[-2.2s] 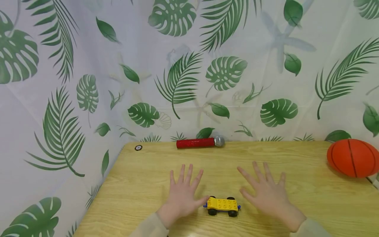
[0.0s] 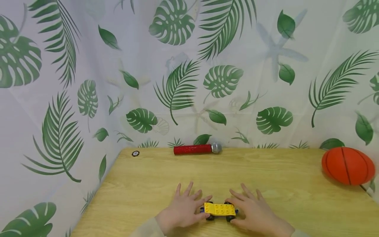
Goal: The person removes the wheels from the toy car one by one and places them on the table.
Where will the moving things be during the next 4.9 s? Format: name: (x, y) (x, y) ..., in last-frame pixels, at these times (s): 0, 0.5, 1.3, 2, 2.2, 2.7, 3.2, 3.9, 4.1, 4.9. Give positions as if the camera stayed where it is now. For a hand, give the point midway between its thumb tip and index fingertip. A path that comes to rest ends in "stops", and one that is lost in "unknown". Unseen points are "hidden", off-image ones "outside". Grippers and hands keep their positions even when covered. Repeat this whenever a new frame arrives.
yellow and blue toy car: (220, 210) (219, 201) (219, 187) (218, 176) (218, 174) (216, 170) (214, 169) (211, 170) (210, 171) (211, 173)
black toy wheel: (228, 203) (228, 194) (229, 179) (228, 170) (229, 167) (228, 165) (227, 164) (224, 166) (225, 169) (224, 176)
black toy wheel: (210, 202) (209, 193) (209, 178) (207, 167) (208, 164) (207, 161) (206, 158) (204, 157) (205, 158) (209, 159)
left hand: (216, 198) (214, 188) (213, 175) (209, 163) stops
right hand: (230, 203) (230, 194) (230, 181) (229, 173) (230, 170) (228, 168) (227, 167) (225, 167) (228, 162) (223, 168)

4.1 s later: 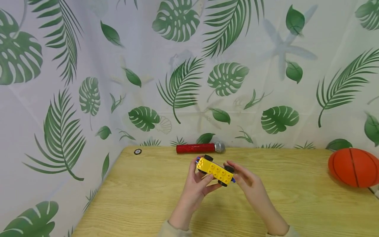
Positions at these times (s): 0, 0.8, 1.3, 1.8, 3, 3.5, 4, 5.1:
black toy wheel: (229, 169) (228, 176) (229, 177) (229, 178) (230, 177) (241, 170) (245, 169) (246, 177)
right hand: (233, 162) (227, 168) (227, 169) (227, 170) (229, 169) (237, 163) (242, 160) (245, 170)

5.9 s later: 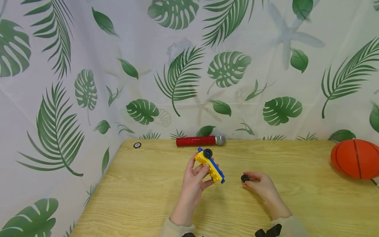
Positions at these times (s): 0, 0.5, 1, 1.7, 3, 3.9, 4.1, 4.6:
yellow and blue toy car: (210, 165) (210, 165) (211, 165) (214, 167) (229, 176) (235, 182) stops
black toy wheel: (208, 153) (207, 153) (208, 153) (212, 154) (230, 163) (237, 168) stops
left hand: (209, 154) (208, 154) (209, 154) (213, 154) (228, 161) (234, 165) stops
right hand: (246, 173) (246, 175) (246, 173) (246, 158) (237, 158) (234, 160) stops

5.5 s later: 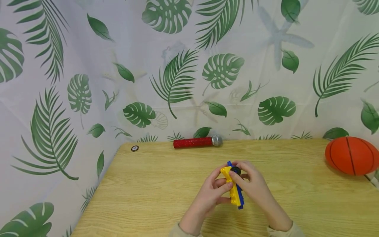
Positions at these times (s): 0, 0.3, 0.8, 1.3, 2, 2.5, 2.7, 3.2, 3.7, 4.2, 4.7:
yellow and blue toy car: (234, 186) (234, 186) (234, 188) (234, 188) (233, 187) (228, 183) (225, 180) (221, 177) (221, 177) stops
black toy wheel: (236, 171) (237, 172) (237, 173) (237, 173) (236, 173) (239, 168) (246, 164) (256, 159) (260, 157) (263, 158) (264, 162)
left hand: (234, 168) (234, 168) (235, 169) (235, 169) (234, 168) (229, 166) (226, 164) (222, 162) stops
right hand: (231, 164) (231, 166) (231, 169) (234, 173) (233, 173) (242, 170) (248, 165) (254, 158) (258, 155) (264, 154) (264, 155)

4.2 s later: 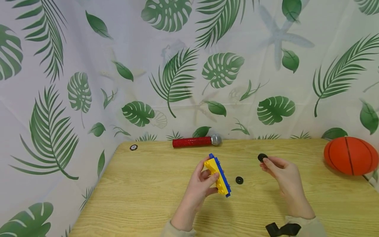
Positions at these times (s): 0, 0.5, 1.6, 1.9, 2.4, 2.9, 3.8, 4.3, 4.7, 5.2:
black toy wheel: (262, 158) (263, 162) (258, 175) (258, 178) (256, 180) (256, 180) (256, 180) (256, 180) hidden hidden
left hand: (219, 160) (219, 160) (218, 160) (218, 160) (218, 159) (218, 159) (219, 161) (220, 162) (221, 162) (226, 165)
right hand: (263, 154) (263, 155) (259, 170) (258, 172) (258, 174) (258, 174) (255, 159) (246, 158) (235, 162) (231, 164)

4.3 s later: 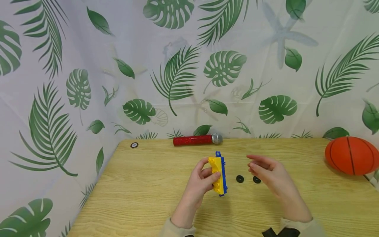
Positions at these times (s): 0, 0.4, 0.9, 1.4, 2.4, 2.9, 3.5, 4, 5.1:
yellow and blue toy car: (219, 174) (219, 175) (223, 178) (224, 180) (220, 168) (217, 168) (217, 169) (219, 173) (217, 169)
left hand: (221, 161) (222, 161) (227, 164) (229, 167) (217, 158) (215, 158) (216, 160) (219, 161) (217, 157)
right hand: (248, 157) (236, 161) (232, 163) (234, 161) (233, 164) (232, 165) (231, 161) (230, 163) (228, 163)

